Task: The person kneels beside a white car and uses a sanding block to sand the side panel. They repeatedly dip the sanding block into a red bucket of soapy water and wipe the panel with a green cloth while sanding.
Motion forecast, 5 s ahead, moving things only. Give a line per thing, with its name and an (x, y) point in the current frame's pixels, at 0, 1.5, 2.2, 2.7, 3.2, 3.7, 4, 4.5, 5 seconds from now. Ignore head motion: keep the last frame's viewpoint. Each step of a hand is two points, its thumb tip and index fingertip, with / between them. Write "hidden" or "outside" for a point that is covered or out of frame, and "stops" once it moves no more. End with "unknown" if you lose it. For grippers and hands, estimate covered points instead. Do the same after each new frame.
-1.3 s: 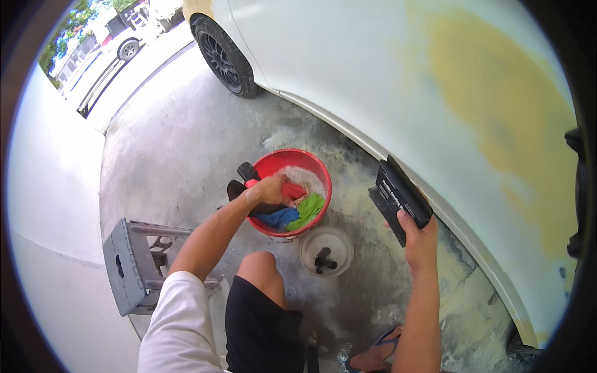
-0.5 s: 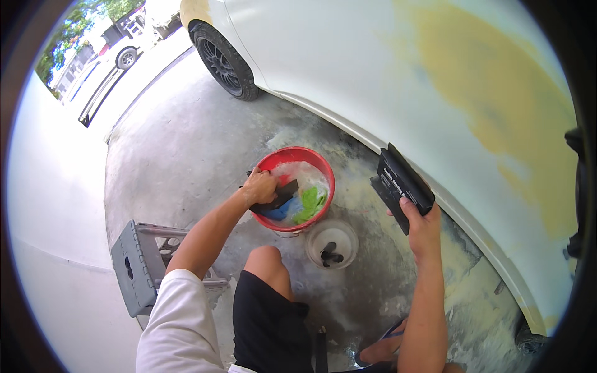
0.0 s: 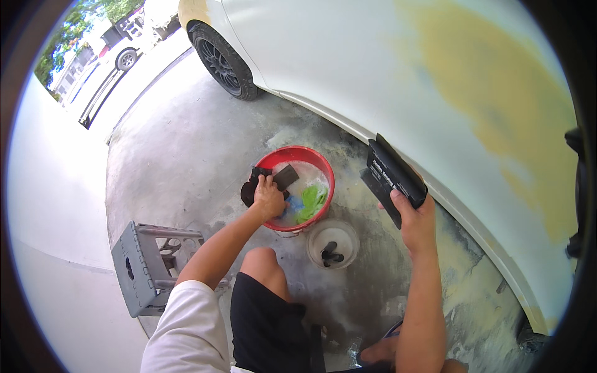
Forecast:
red cloth: hidden (275, 193) (274, 193) (274, 192) (267, 177) (265, 173) (275, 188) stops
bunch of dark sandpaper sheets: (266, 183) (258, 184) (279, 184) (262, 170) (250, 150) (254, 118) (255, 114) (344, 241) (344, 238)
left hand: (284, 206)/(276, 200) (234, 178)/(237, 175) (280, 187)/(279, 183) (253, 178)/(253, 168) (233, 156)/(237, 147) (229, 114)/(236, 106) (226, 105)/(234, 97) (315, 244)/(319, 233) (323, 252)/(324, 235)
right hand: (394, 191)/(398, 166) (390, 188)/(393, 163) (393, 195)/(397, 170) (398, 191)/(401, 167) (398, 192)/(402, 170) (395, 191)/(399, 169) (398, 183)/(402, 160) (403, 180)/(402, 172) (398, 179)/(398, 167)

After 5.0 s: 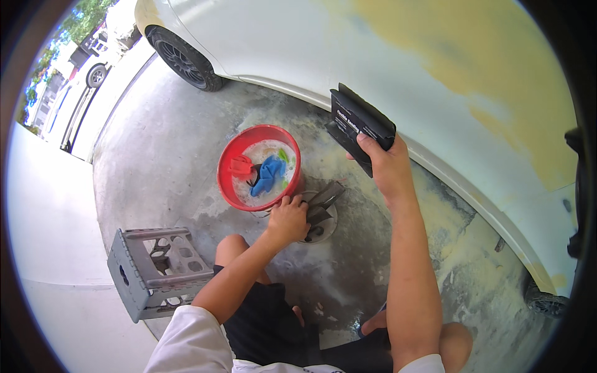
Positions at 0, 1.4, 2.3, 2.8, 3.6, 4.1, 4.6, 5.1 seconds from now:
black sanding block: (361, 124) (377, 168) (351, 123) (341, 125) (303, 136) (314, 134) (320, 130) (326, 130)
red cloth: (241, 167) hidden (233, 175) (226, 182) (237, 161) (219, 186) (245, 184) (242, 191)
bunch of dark sandpaper sheets: (319, 207) (305, 213) stops
small dark sandpaper sheet: hidden hidden (256, 161) (261, 166) (267, 163) (267, 178) (252, 149) (265, 165)
left hand: (305, 226)/(303, 209) (269, 182)/(270, 183) (253, 168)/(242, 161) (240, 169)/(237, 160) (235, 180)/(235, 153) (238, 195)/(239, 191) (248, 162)/(237, 178) (259, 173)/(243, 177)
right hand: (359, 134)/(359, 124) (377, 182)/(380, 161) (351, 138)/(350, 123) (340, 135)/(342, 114) (307, 141)/(308, 122) (315, 137)/(313, 128) (318, 138)/(319, 118) (326, 136)/(324, 126)

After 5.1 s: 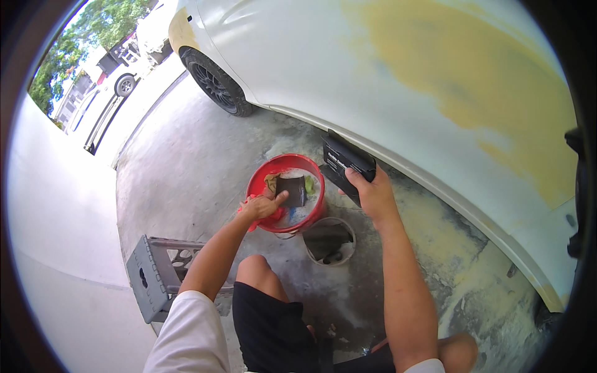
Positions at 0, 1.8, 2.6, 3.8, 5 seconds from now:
black sanding block: (348, 163) (322, 179) (289, 162) (378, 202) (350, 167)
red cloth: (269, 214) (286, 230) (272, 189) (302, 248) (302, 248)
blue cloth: (293, 214) (293, 214) (293, 214) (293, 214) (287, 198)
small dark sandpaper sheet: (291, 191) (284, 195) hidden (291, 192) (286, 170)
left hand: (285, 198)/(269, 201) (275, 216)/(289, 214) (268, 185)/(275, 190) (276, 206)/(274, 203) (280, 181)/(273, 181)
right hand: (348, 168)/(346, 159) (338, 187)/(319, 187) (304, 161)/(294, 165) (390, 197)/(382, 205) (366, 168)/(351, 175)

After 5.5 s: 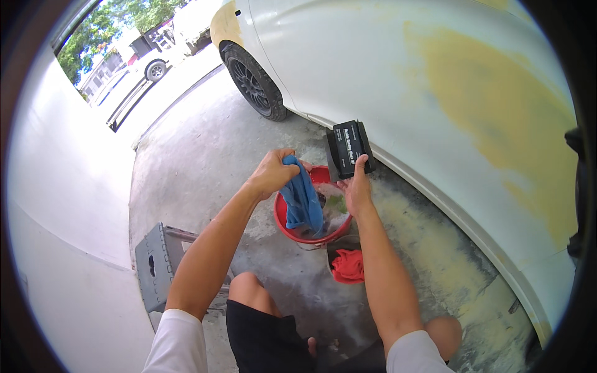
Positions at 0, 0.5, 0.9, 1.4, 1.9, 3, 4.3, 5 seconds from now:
black sanding block: (349, 148) (341, 149) (320, 157) (320, 157) (321, 169) (396, 203) (395, 217) (396, 216)
blue cloth: (301, 198) (299, 151) (303, 193) (301, 188) (299, 191) (352, 266) stops
green cloth: (336, 202) (336, 202) (336, 202) (336, 202) (336, 202) (336, 202) (336, 202) (313, 199)
dark sandpaper sheet: hidden hidden hidden hidden hidden hidden (298, 202) (292, 217)
left hand: (296, 171)/(303, 168) (266, 117)/(268, 116) (288, 179)/(305, 175) (293, 182)/(308, 180) (298, 184)/(307, 191) (338, 222)/(339, 207) (323, 233)/(320, 229) (281, 196)/(294, 187)
right hand: (360, 157)/(341, 160) (356, 164)/(330, 162) (317, 166)/(321, 160) (313, 173)/(327, 157) (313, 174)/(317, 177) (405, 206)/(397, 210) (403, 220)/(403, 219) (404, 219)/(408, 216)

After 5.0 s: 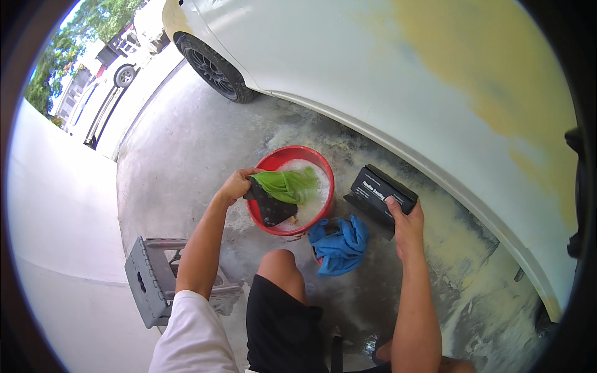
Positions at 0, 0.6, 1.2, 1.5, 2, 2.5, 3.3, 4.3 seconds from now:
black sanding block: (381, 196) (347, 213) (339, 215) (327, 229) (334, 246) stops
dark sandpaper sheet: (271, 205) (290, 170) (288, 172) (283, 170) (329, 176) (353, 186) (348, 184) (348, 210)
left hand: (254, 186)/(267, 174) (271, 149)/(252, 143) (278, 189)/(255, 185) (267, 176)/(268, 170) (321, 179)/(329, 165) (338, 179)/(334, 171) (330, 168)/(326, 164) (369, 174)/(362, 175)
right hand: (391, 197)/(396, 193) (359, 218)/(370, 209) (349, 227)/(360, 207) (344, 233)/(353, 209) (366, 172)/(338, 166) (369, 185)/(363, 173) (366, 184)/(361, 178) (370, 178)/(366, 178)

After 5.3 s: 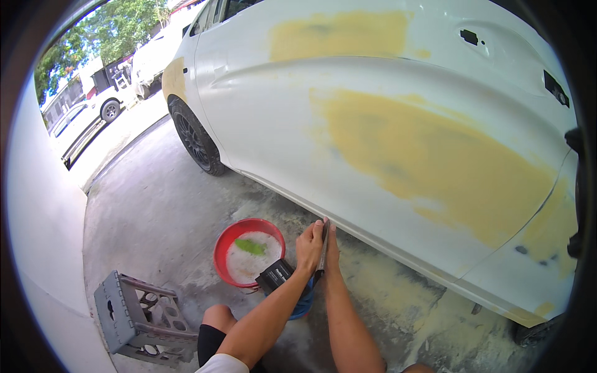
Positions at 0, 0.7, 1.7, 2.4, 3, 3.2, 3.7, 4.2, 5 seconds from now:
black sanding block: (276, 277) (276, 277) (276, 277) (276, 277) (276, 277) (276, 277) (275, 272) (301, 239) (283, 250)
dark sandpaper sheet: (323, 248) (299, 265) (298, 260) (328, 249) (285, 239) (267, 242) (230, 243) (294, 234) (285, 245)
torn dark sandpaper piece: hidden hidden hidden (267, 232) (226, 253) stops
left hand: (319, 221)/(322, 228) (305, 232)/(307, 229) (299, 226)/(290, 224) (277, 212)/(257, 210) (251, 244)/(242, 238) (258, 245)/(256, 241) (232, 253)/(229, 241) (297, 260)/(295, 228) (267, 238)/(285, 234)
right hand: (334, 226)/(323, 218) (309, 234)/(313, 234) (307, 226)/(307, 229) (337, 217)/(335, 224) (306, 233)/(308, 228) (283, 253)/(298, 245) (280, 289)/(287, 273) (315, 233)/(299, 226) (287, 252)/(291, 233)

